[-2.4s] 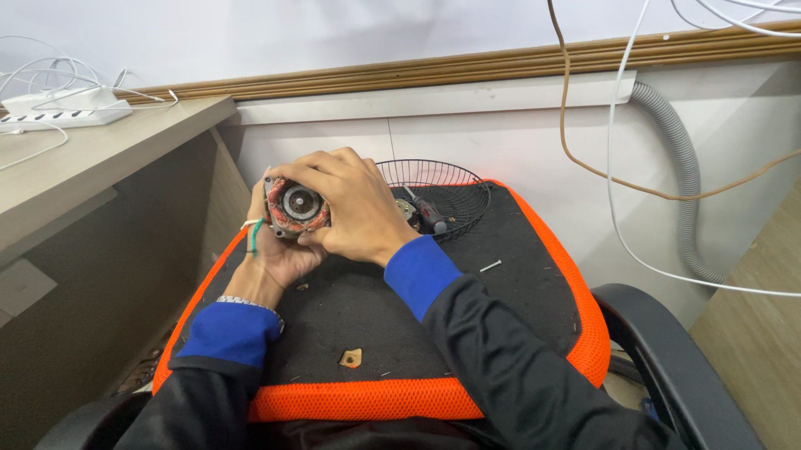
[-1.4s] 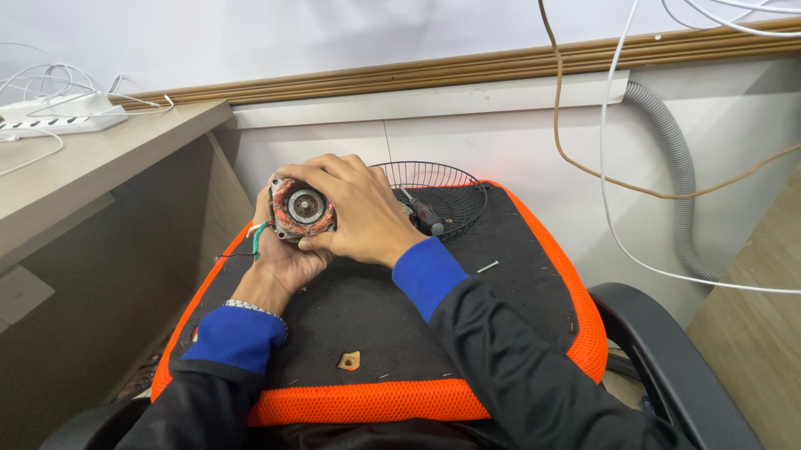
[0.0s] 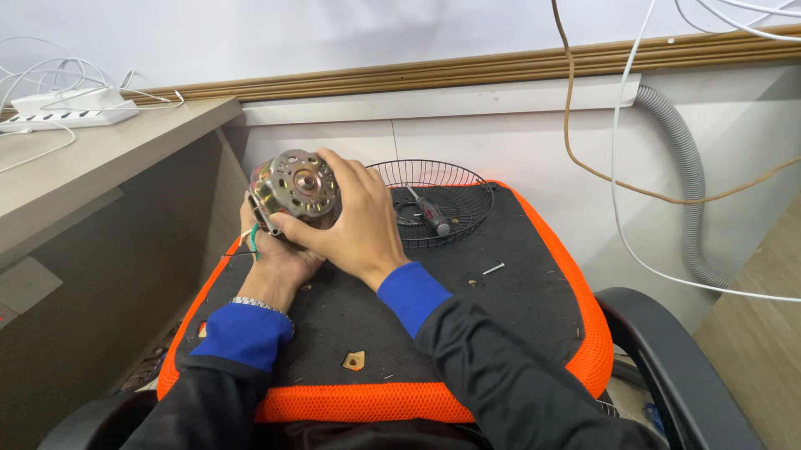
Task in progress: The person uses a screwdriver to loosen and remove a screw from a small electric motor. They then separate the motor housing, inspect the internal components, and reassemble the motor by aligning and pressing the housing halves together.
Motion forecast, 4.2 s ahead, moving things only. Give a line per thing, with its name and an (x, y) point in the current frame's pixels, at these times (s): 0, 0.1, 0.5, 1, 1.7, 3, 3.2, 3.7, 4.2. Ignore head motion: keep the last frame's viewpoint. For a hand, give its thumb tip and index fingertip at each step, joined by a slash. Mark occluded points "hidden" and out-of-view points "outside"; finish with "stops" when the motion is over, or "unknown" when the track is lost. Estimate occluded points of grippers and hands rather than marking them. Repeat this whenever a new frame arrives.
motor body with shaft and copper windings: (273, 200) (272, 203) (289, 214) (290, 209) (299, 191) (319, 204) stops
perforated metal motor end cover: (304, 185) (301, 189) (308, 199) (313, 198) (326, 201) (333, 190) (338, 190) (334, 191) (330, 192)
left hand: (253, 186)/(305, 168) (252, 178)/(302, 161) (256, 194)/(312, 178) (256, 191)/(316, 177) (252, 173)/(329, 174) (285, 174)/(322, 166) (287, 174)/(326, 167) (286, 172)/(335, 175) (282, 173)/(326, 173)
right hand: (277, 222)/(323, 153) (275, 226)/(319, 158) (287, 236)/(331, 165) (285, 233)/(331, 153) (286, 237)/(336, 152) (309, 227)/(351, 157) (310, 223)/(355, 159) (313, 227)/(348, 157) (308, 228)/(347, 157)

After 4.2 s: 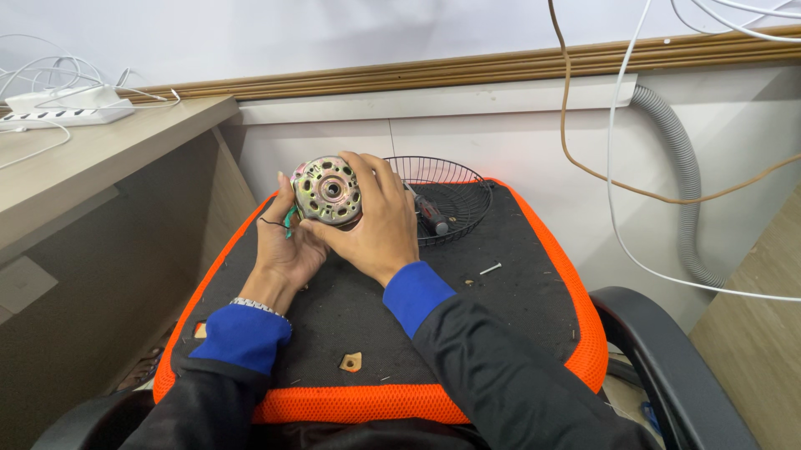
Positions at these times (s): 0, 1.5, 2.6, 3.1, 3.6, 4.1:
motor body with shaft and copper windings: (314, 206) (291, 212) (287, 239) stops
perforated metal motor end cover: (328, 191) (289, 185) (311, 230) stops
left hand: (279, 172)/(324, 173) (283, 186)/(293, 176) (302, 226)/(304, 222) (298, 228)/(288, 224) stops
right hand: (306, 228)/(345, 156) (359, 225)/(355, 208) (377, 218)/(375, 215) (376, 218)/(376, 208) (372, 209)/(376, 202) (380, 186)/(384, 181)

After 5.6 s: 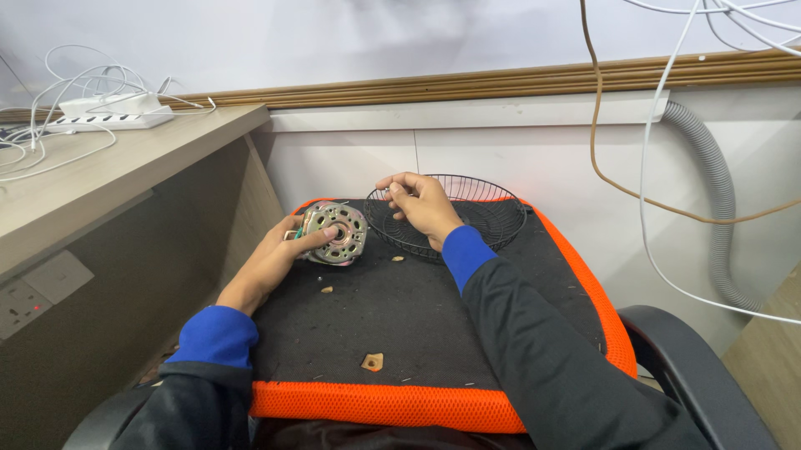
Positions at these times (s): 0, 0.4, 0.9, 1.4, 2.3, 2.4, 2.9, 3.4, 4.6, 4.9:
motor body with shaft and copper windings: (313, 241) (314, 243) (332, 213) (346, 230) (342, 230) (342, 231) (338, 229) (338, 230) (328, 225) (326, 225)
perforated metal motor end cover: (335, 233) (335, 235) (346, 237) (348, 254) (345, 255) (344, 255) (346, 263) (348, 264) (339, 258) (337, 254)
long silver screw: hidden (381, 208) (381, 211) (378, 214) (366, 233) (365, 233) (362, 232) (364, 234) hidden hidden
left hand: (331, 232)/(313, 229) (332, 237)/(319, 227) (347, 258)/(322, 202) (361, 267)/(333, 221) (359, 272)/(335, 215) (358, 273)/(335, 214) (350, 255)/(329, 212) (354, 260)/(330, 203) (337, 240)/(318, 205) (334, 239)/(317, 207)
right hand: (391, 187)/(379, 188) (379, 200)/(381, 195) (380, 202)/(380, 195) (379, 202)/(380, 195) (371, 229)/(370, 218) (371, 231)/(370, 221) (370, 233)/(368, 223) (371, 233)/(371, 224) (358, 246)/(368, 225) (360, 240)/(364, 217)

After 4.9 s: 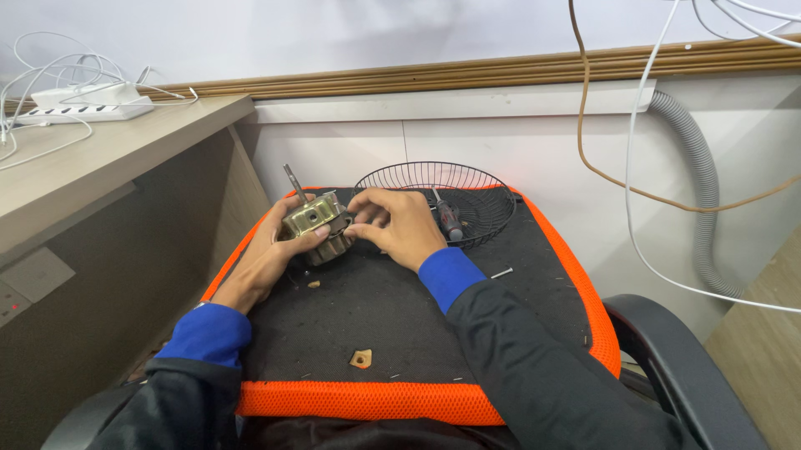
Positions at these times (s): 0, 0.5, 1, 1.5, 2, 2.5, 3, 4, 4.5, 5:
left hand: (323, 234)/(305, 201) (316, 227)/(303, 202) (307, 216)/(312, 204) (309, 221)/(314, 197) (310, 223)/(317, 200) (313, 231)/(317, 204) (316, 241)/(317, 206) (303, 230)/(305, 201) (311, 236)/(314, 203) (316, 236)/(313, 204)
right hand: (349, 234)/(353, 211) (342, 228)/(339, 198) (334, 230)/(333, 200) (334, 227)/(319, 192) (336, 228)/(331, 190) (340, 235)/(331, 200) (346, 238)/(339, 215) (347, 250)/(344, 240) (351, 241)/(347, 230) (354, 236)/(349, 221)

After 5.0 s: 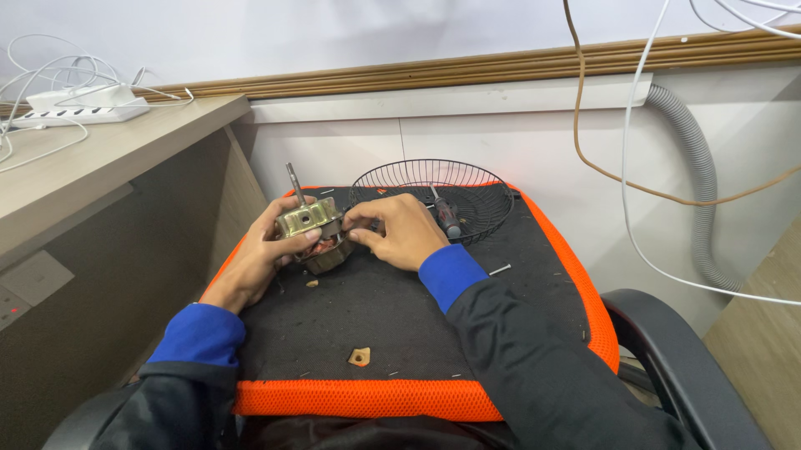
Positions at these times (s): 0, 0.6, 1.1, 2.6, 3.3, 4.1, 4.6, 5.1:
motor body with shaft and copper windings: (309, 221) (314, 221) (315, 217) (340, 217) (350, 206) (341, 218) (345, 207) (350, 204)
left hand: (314, 236)/(310, 204) (319, 232)/(315, 207) (337, 268)/(305, 211) (329, 253)/(343, 197) (352, 255)/(339, 198) (353, 263)/(331, 199) (345, 254)/(324, 188) (351, 258)/(332, 211)
right hand: (352, 236)/(347, 220) (341, 249)/(342, 214) (345, 235)/(340, 204) (327, 237)/(348, 189) (330, 236)/(344, 177) (328, 251)/(332, 180) (324, 233)/(341, 181) (330, 233)/(339, 183)

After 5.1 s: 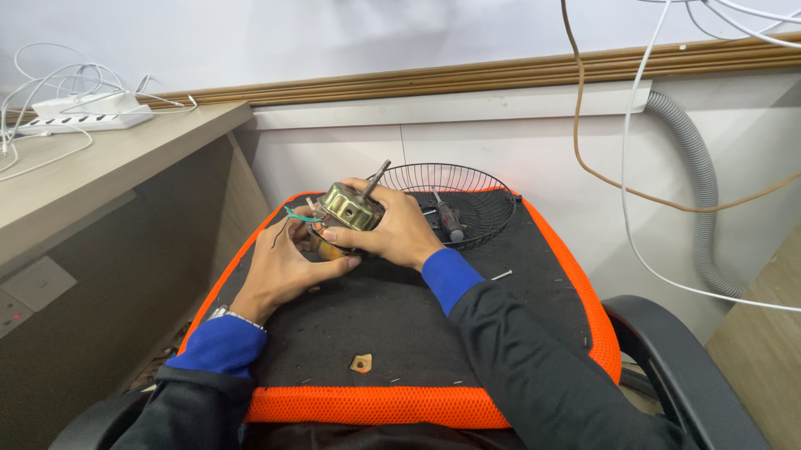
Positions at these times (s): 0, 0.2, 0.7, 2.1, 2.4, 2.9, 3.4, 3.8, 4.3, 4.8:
perforated metal motor end cover: (328, 247) (327, 247) (322, 245) (323, 244) (327, 245) (347, 257) (350, 254) (364, 263) (351, 253) (342, 250)
left hand: (352, 263)/(333, 217) (350, 264)/(335, 219) (343, 259)/(319, 203) (360, 265)/(324, 205) (360, 265)/(323, 211) (361, 294)/(335, 216) (360, 292)/(330, 214) (364, 296)/(340, 236) (365, 283)/(331, 231) (376, 269)/(337, 219)
right hand: (331, 239)/(340, 189) (330, 240)/(338, 190) (339, 212)/(345, 190) (334, 219)/(353, 198) (337, 214)/(359, 191) (352, 194)/(365, 188) (352, 198)/(368, 188) (351, 200)/(364, 189) (345, 204)/(361, 189) (342, 212)/(362, 192)

